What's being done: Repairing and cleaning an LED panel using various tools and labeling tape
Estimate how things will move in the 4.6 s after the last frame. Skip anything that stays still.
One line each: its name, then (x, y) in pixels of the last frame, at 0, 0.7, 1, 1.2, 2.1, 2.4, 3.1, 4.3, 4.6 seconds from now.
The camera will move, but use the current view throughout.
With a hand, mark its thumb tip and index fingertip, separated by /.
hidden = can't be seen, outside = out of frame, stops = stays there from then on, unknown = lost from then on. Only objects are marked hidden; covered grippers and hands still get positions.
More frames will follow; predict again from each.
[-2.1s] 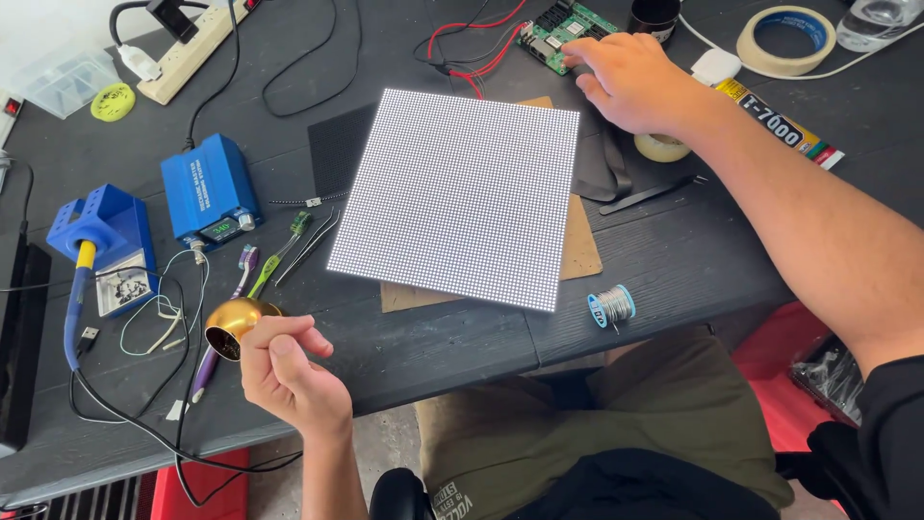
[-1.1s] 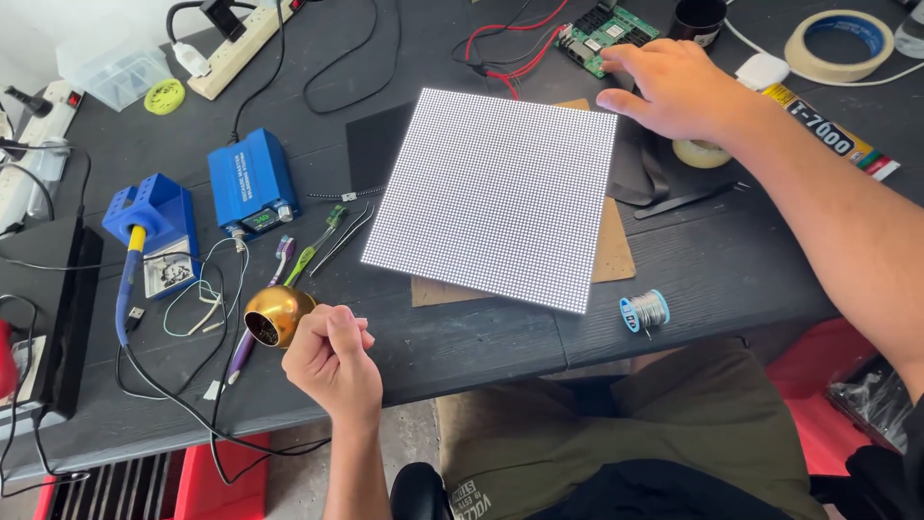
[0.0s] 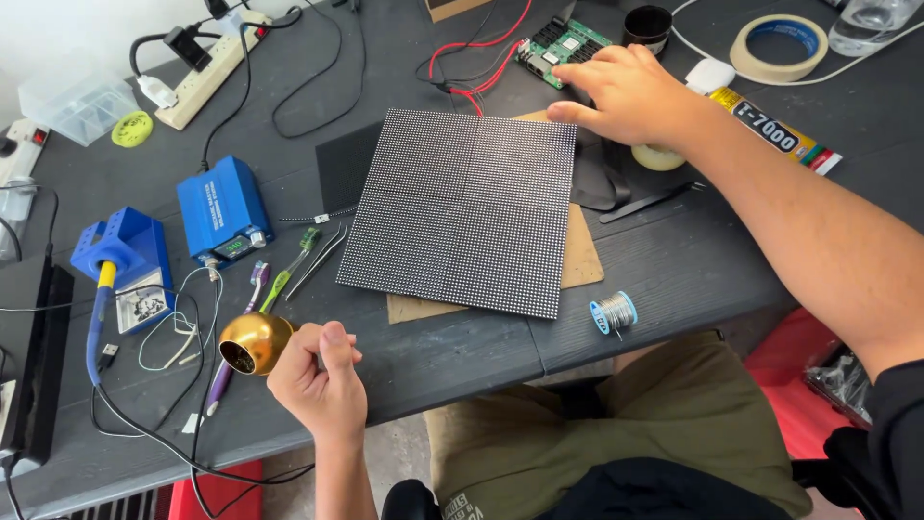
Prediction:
masking tape roll: (780, 48) (780, 48) (780, 48) (765, 53) (780, 48) (735, 82) (791, 81) (597, 478) (522, 434)
grey permanent marker: hidden outside outside outside outside outside (736, 60) (504, 406) (307, 430)
black marker cap: hidden hidden hidden hidden hidden hidden (839, 33) (570, 326) (496, 406)
blue solder wire spool: (614, 313) (614, 313) (614, 313) (619, 299) (642, 276) stops
left hand: (326, 325)/(346, 359) (626, 369)/(604, 330) (655, 333)/(664, 310) (653, 316)/(678, 295) outside outside (774, 57)/(751, 43) (537, 409)/(548, 418) (311, 422)/(350, 410)
right hand: (552, 111)/(556, 78) (570, 114)/(571, 68) (720, 40)/(692, 23) (838, 37)/(805, 31) (851, 53)/(856, 34) (839, 69)/(844, 56) (882, 33)/(888, 13) (556, 440)/(556, 450) (493, 427)/(505, 429)

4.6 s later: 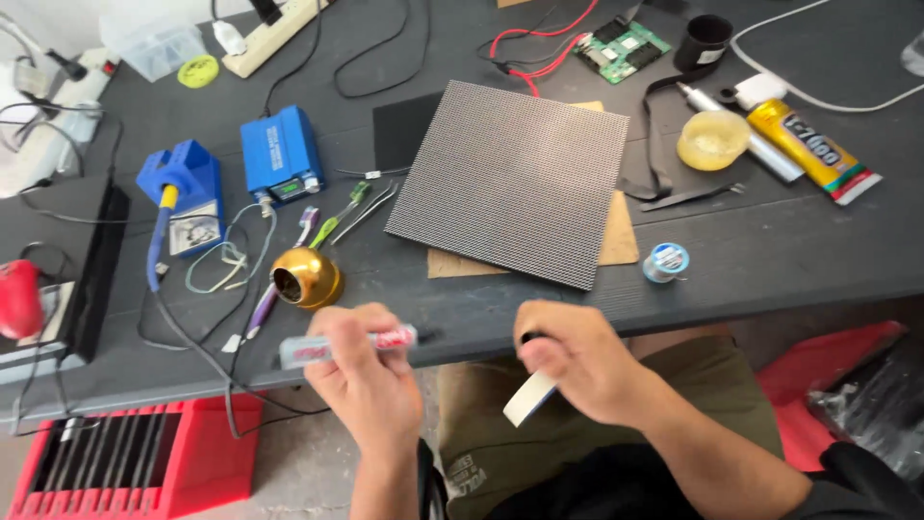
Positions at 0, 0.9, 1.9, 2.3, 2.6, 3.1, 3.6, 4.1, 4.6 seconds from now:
masking tape roll: (533, 396) (517, 337) stops
grey permanent marker: (351, 345) (421, 323) (440, 379) stops
black marker cap: (531, 339) (569, 314) (572, 320) stops
left hand: (368, 327)/(397, 328) (431, 310)/(442, 277) (485, 336)/(488, 344) (486, 335)/(488, 351) stops
right hand: (532, 350)/(533, 366) (594, 317)/(556, 303) (595, 332)/(556, 310) stops

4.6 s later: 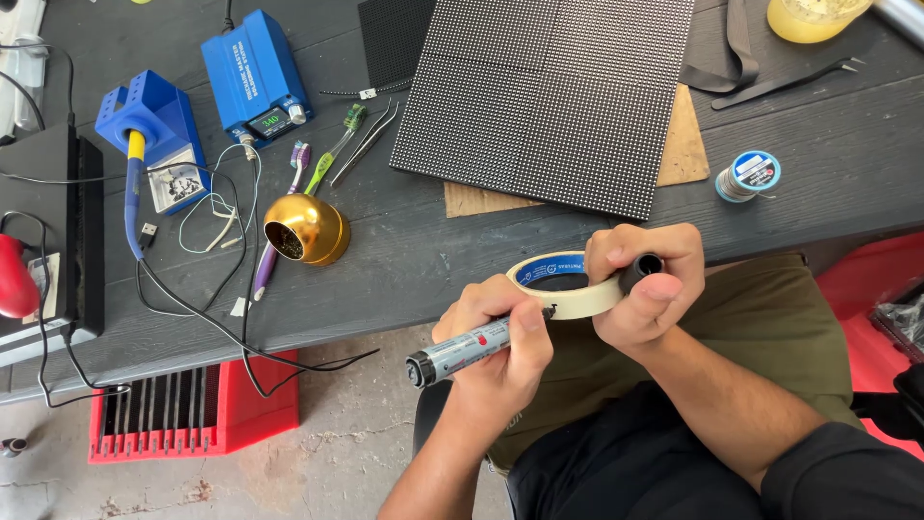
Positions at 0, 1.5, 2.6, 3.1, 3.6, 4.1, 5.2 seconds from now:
masking tape roll: (564, 285) (565, 284) (565, 286) (562, 299) (567, 297) (570, 295) (561, 305)
grey permanent marker: (475, 344) (494, 358) (439, 337) (445, 289) (478, 367) (490, 365) (438, 288)
black marker cap: (642, 270) (641, 272) (642, 275) (637, 282) (643, 279) (642, 277) (635, 287)
left hand: (528, 295)/(529, 312) (550, 300)/(548, 321) (487, 295)/(492, 281) (471, 263)/(478, 245) (532, 321)/(542, 321) (545, 314)/(546, 328) (449, 260)/(476, 247)
right hand: (679, 286)/(614, 256) (674, 289)/(612, 260) (678, 294)/(615, 263) (680, 298)/(611, 273) (684, 294)/(613, 267) (681, 293)/(612, 267) (679, 294)/(607, 285)

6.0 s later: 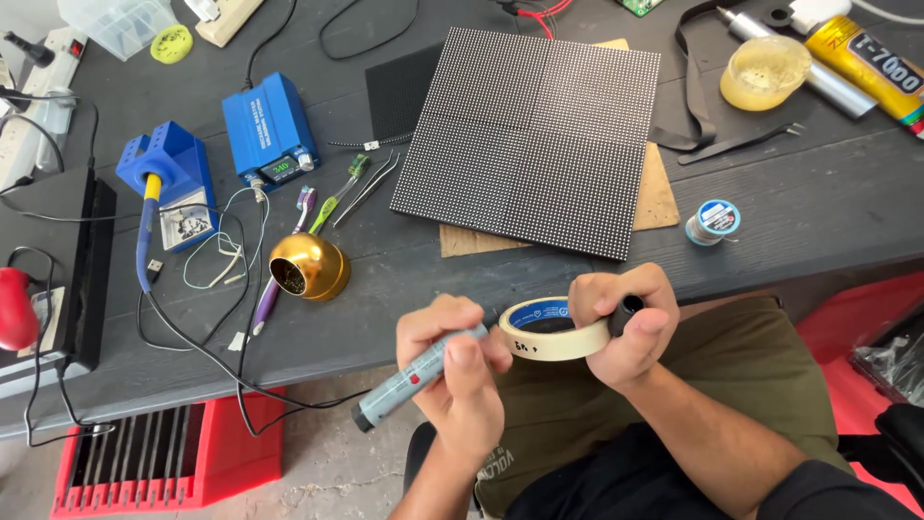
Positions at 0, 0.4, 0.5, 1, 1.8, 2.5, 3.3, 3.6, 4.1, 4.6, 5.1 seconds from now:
grey permanent marker: (423, 371) (440, 364) (446, 365) (457, 357) (474, 366) (479, 368) (487, 373) (483, 373) (487, 374) stops
left hand: (458, 337)/(471, 322) (475, 343)/(493, 333) (487, 337)/(500, 335) (505, 329)/(517, 331) (526, 324)/(529, 343) (531, 328)/(530, 347) (541, 326)/(536, 341) (538, 325)/(537, 344) (543, 326)/(540, 340) (554, 331)/(544, 341) (554, 330)/(549, 341)
right hand: (656, 318)/(606, 305) (650, 304)/(605, 296) (648, 302)/(605, 295) (650, 300)/(606, 293) (651, 293)/(609, 291) (653, 297)/(610, 294) stops

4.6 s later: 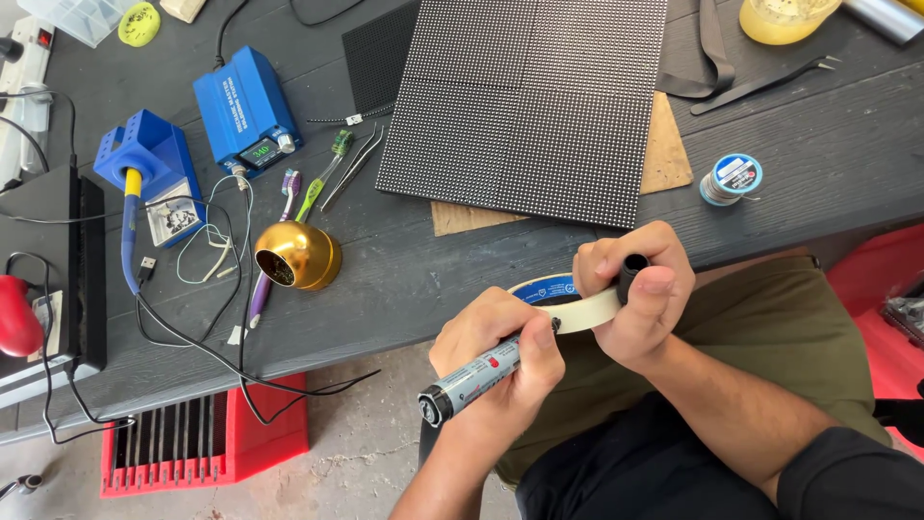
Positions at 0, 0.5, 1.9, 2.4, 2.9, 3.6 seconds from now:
grey permanent marker: (482, 373) (483, 372) (465, 353) (453, 352) (443, 341) (444, 288)
left hand: (546, 319)/(537, 328) (547, 317)/(542, 329) (519, 307)/(522, 332) (505, 307)/(513, 330) (479, 311)/(477, 279) (455, 270)/(483, 251)
right hand: (659, 277)/(609, 269) (660, 278)/(609, 270) (660, 278)/(609, 270) (658, 279)/(608, 271) (667, 274)/(605, 273) (681, 276)/(611, 277)

